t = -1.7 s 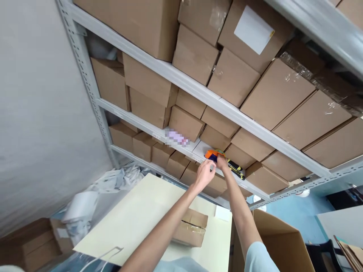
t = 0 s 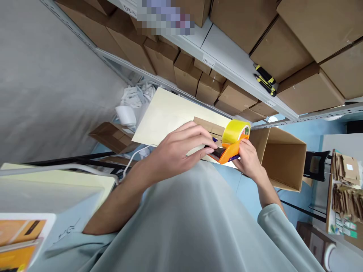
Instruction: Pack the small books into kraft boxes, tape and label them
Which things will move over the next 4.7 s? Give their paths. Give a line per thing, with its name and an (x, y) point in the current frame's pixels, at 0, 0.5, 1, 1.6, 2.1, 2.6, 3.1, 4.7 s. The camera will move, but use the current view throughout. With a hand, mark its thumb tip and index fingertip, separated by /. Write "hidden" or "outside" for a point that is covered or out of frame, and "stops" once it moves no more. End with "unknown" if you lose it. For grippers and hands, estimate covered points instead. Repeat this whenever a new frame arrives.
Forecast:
orange and blue tape dispenser: (231, 144) (230, 147) (216, 148) (214, 141) (212, 131) (211, 132) (212, 133) (235, 146)
left hand: (213, 148)/(216, 149) (204, 154)/(209, 153) (195, 146)/(197, 148) (184, 126)/(183, 130) (183, 124)/(182, 126) (190, 128)/(187, 125) (194, 127)/(193, 127) (192, 128)/(190, 127)
right hand: (229, 152)/(228, 153) (228, 155)/(227, 159) (213, 162)/(218, 157) (211, 144)/(217, 147) (208, 131)/(215, 136) (207, 132)/(215, 138) (209, 135)/(215, 137) (231, 149)/(231, 149)

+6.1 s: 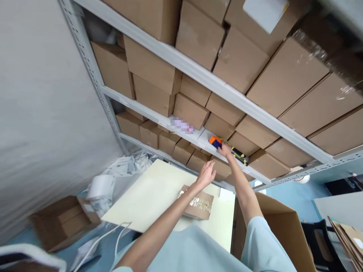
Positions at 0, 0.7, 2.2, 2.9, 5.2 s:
small kraft box: (196, 202) (201, 201) (202, 202) (204, 199) (203, 198)
left hand: (214, 170)/(216, 161) (193, 202)/(183, 193) (198, 201)/(192, 186) (187, 190)/(184, 196) (190, 195)/(189, 190)
right hand: (220, 146)/(221, 141) (211, 206)/(213, 203) (207, 200)/(216, 196) (220, 201)/(215, 205) unknown

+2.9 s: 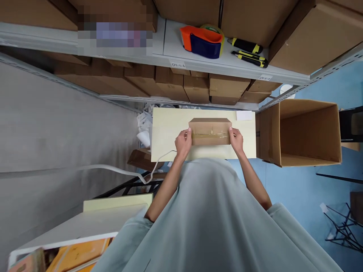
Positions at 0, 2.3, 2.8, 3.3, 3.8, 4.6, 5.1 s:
small kraft box: (210, 131) (212, 127) (214, 128) (210, 140) (210, 135) stops
left hand: (189, 128)/(191, 132) (198, 129)/(196, 125) (198, 139)/(194, 127) (197, 132)/(195, 131) (204, 128)/(196, 121) (238, 123)/(238, 119) (238, 123)/(238, 119)

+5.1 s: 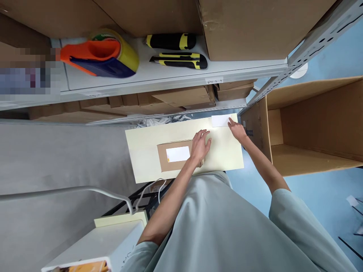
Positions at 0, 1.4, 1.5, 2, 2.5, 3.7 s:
white label with yellow mark: (220, 120) (205, 124) (205, 124) (203, 124) (186, 170) (15, 257)
left hand: (209, 138)/(210, 133) (200, 120)/(200, 126) (200, 121)/(200, 127) (196, 125)/(197, 131) (185, 162)/(184, 164) (90, 235)/(104, 229)
right hand: (234, 128)/(228, 123) (219, 128)/(214, 117) (219, 128)/(214, 117) (218, 127)/(214, 117) (198, 148)/(200, 145) (89, 207)/(126, 200)

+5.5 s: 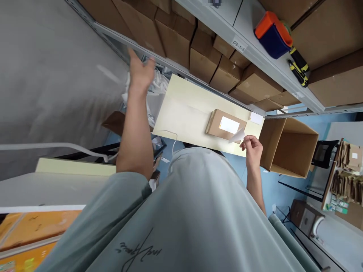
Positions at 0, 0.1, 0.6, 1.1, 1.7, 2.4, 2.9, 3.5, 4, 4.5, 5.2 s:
white label with yellow mark: (237, 137) (238, 135) (233, 132) (230, 133) (224, 140) (231, 134) (230, 130) (230, 126) stops
right hand: (245, 139)/(244, 141) (245, 138)/(244, 140) (231, 144)/(228, 146) (231, 142)/(229, 144) (229, 148)/(228, 151) (235, 139)/(234, 142) (229, 135)/(228, 140) (226, 130)/(226, 134) (227, 128)/(226, 133) (231, 134)/(229, 135) (231, 130)/(232, 121)

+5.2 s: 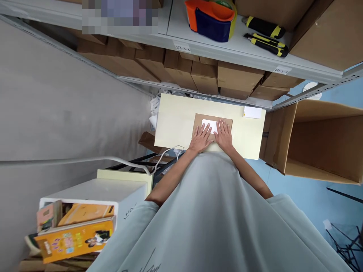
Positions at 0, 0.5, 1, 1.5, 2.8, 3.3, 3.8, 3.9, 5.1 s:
small kraft box: (213, 128) (213, 128) (213, 128) (213, 128) (213, 128) (212, 128) (198, 114) (198, 114) (156, 121)
orange and blue tape dispenser: (211, 19) (211, 19) (211, 19) (211, 19) (211, 19) (211, 19) (211, 19) (211, 19) (203, 109)
white label with yellow mark: (209, 126) (209, 126) (209, 126) (209, 126) (209, 126) (211, 126) (196, 111) (196, 110) (159, 117)
left hand: (213, 140)/(211, 127) (212, 136)/(211, 124) (212, 137)/(215, 126) (206, 134)/(208, 122) (204, 131)/(204, 120) (195, 131)/(196, 123) (182, 112)/(181, 103) (181, 106)/(180, 97) (188, 131)/(184, 127)
right hand: (215, 131)/(217, 122) (214, 131)/(214, 122) (219, 133)/(220, 124) (215, 134)/(219, 125) (214, 132)/(217, 122) (225, 135)/(228, 127) (206, 123)/(208, 117) (211, 94)/(216, 83) (189, 123)/(193, 112)

